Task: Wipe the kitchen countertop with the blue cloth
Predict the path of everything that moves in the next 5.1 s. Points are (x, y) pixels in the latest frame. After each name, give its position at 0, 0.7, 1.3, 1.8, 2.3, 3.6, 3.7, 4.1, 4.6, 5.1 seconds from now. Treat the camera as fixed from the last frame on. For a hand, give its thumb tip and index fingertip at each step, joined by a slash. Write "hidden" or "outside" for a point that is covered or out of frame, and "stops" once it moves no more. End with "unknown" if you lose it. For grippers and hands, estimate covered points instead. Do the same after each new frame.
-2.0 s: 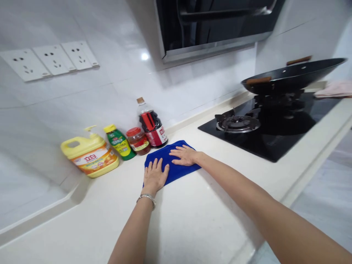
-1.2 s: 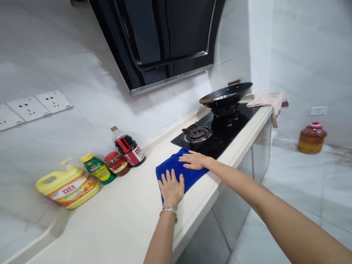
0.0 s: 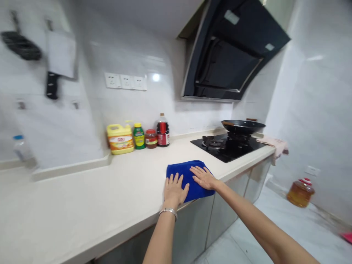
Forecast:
blue cloth: (189, 180) (124, 200) (101, 217) (77, 214) (62, 206) (2, 261) (9, 260) (46, 247) (104, 225) (149, 201)
left hand: (188, 183)/(182, 176) (116, 205)/(114, 194) (89, 226)/(88, 211) (66, 217)/(67, 205) (52, 209)/(53, 200) unknown
right hand: (193, 178)/(190, 170) (128, 195)/(131, 184) (103, 213)/(108, 198) (79, 209)/(87, 195) (65, 201)/(73, 189) (8, 258)/(27, 233) (12, 260)/(30, 234) (47, 253)/(58, 229) (108, 228)/(107, 212) (153, 202)/(149, 191)

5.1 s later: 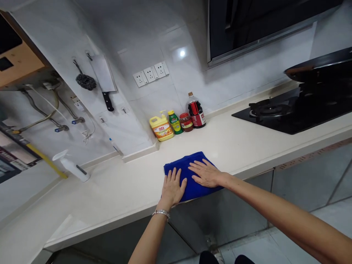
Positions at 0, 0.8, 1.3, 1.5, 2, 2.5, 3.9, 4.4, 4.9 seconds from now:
blue cloth: (189, 177) (234, 152) (252, 141) (249, 136) (240, 131) (231, 126) (193, 139) (175, 148) (167, 156)
left hand: (186, 179)/(180, 170) (230, 153)/(222, 146) (247, 139)/(238, 134) (246, 135)/(237, 131) (239, 129)/(231, 127) (230, 125)/(224, 123) (189, 140)/(186, 137) (171, 149)/(168, 146) (163, 157)/(160, 154)
right hand: (192, 177)/(188, 168) (239, 149)/(231, 144) (254, 137)/(246, 133) (250, 133)/(245, 130) (239, 128)/(236, 124) (231, 124)/(229, 121) unknown

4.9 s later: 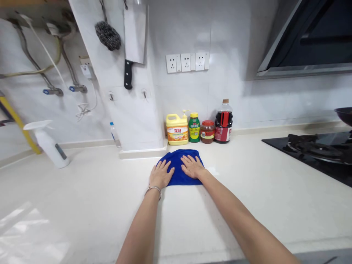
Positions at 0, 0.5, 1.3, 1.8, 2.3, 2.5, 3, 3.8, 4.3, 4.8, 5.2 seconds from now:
blue cloth: (179, 167) (171, 185) (167, 224) (140, 240) (103, 243) (98, 235) (106, 202) (127, 178) (156, 175) (176, 184) (191, 195)
left hand: (174, 168)/(170, 161) (165, 187)/(161, 176) (157, 231)/(153, 209) (122, 257)/(125, 228) (88, 252)/(92, 228) (86, 239)/(88, 219) (97, 204)/(95, 193) (122, 177)/(120, 170) (150, 175)/(146, 167) (169, 183)/(164, 174) (183, 196)/(176, 182)

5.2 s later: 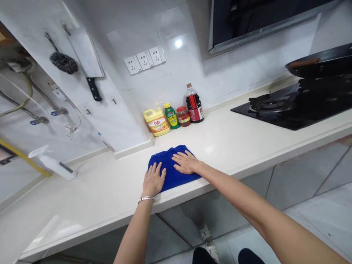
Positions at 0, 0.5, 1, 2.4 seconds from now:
blue cloth: (171, 168) (183, 172) (197, 169) (229, 140)
right hand: (174, 167)/(171, 159) (186, 171)/(181, 162) (202, 168)/(195, 159) (231, 139)/(228, 132)

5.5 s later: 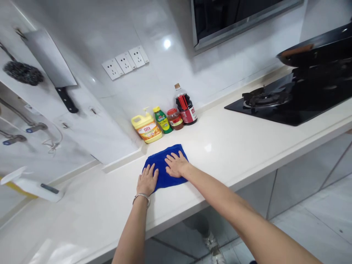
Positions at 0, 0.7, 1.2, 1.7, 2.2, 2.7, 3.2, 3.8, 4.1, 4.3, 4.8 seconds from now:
blue cloth: (164, 166) (173, 180) (185, 182) (211, 169) (239, 155) (254, 145) (255, 135) (240, 129) (230, 128) (226, 127) (215, 125)
left hand: (157, 171)/(154, 164) (164, 184)/(160, 175) (175, 185)/(170, 174) (202, 172)/(195, 161) (232, 160)/(220, 150) (249, 147)/(236, 139) (249, 135)/(236, 130) (238, 129)/(230, 125) (228, 127)/(221, 124) (223, 126)/(217, 123) (212, 126)/(208, 123)
right hand: (166, 168)/(165, 159) (176, 183)/(174, 170) (190, 186)/(184, 172) (220, 172)/(211, 158) (250, 153)/(238, 145) (262, 139)/(250, 133) (259, 129)/(250, 125) (244, 124)/(241, 119) (234, 122)/(231, 118) (229, 122)/(226, 117) (218, 121)/(216, 117)

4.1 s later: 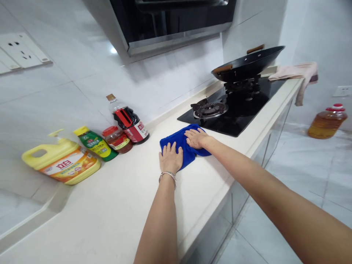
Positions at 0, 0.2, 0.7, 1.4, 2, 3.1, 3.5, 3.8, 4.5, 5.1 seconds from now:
blue cloth: (184, 146) (180, 145) (170, 144) (139, 173) (133, 221) (131, 231) (133, 226) (129, 229) (132, 228) (133, 233)
left hand: (180, 147)/(174, 143) (175, 146)/(170, 142) (165, 146)/(162, 142) (129, 178)/(127, 171) (121, 237)/(119, 216) (93, 245)/(103, 230) (99, 241)/(103, 223) (77, 250)/(86, 235) (70, 255)/(79, 237) (68, 246)/(85, 234)
right hand: (187, 139)/(184, 134) (182, 138)/(180, 133) (171, 138)/(170, 133) (143, 167)/(143, 160) (134, 219)/(135, 197) (130, 224)/(134, 202) (131, 220)/(132, 200) (134, 213)/(130, 202) outside/(93, 242) outside/(90, 261)

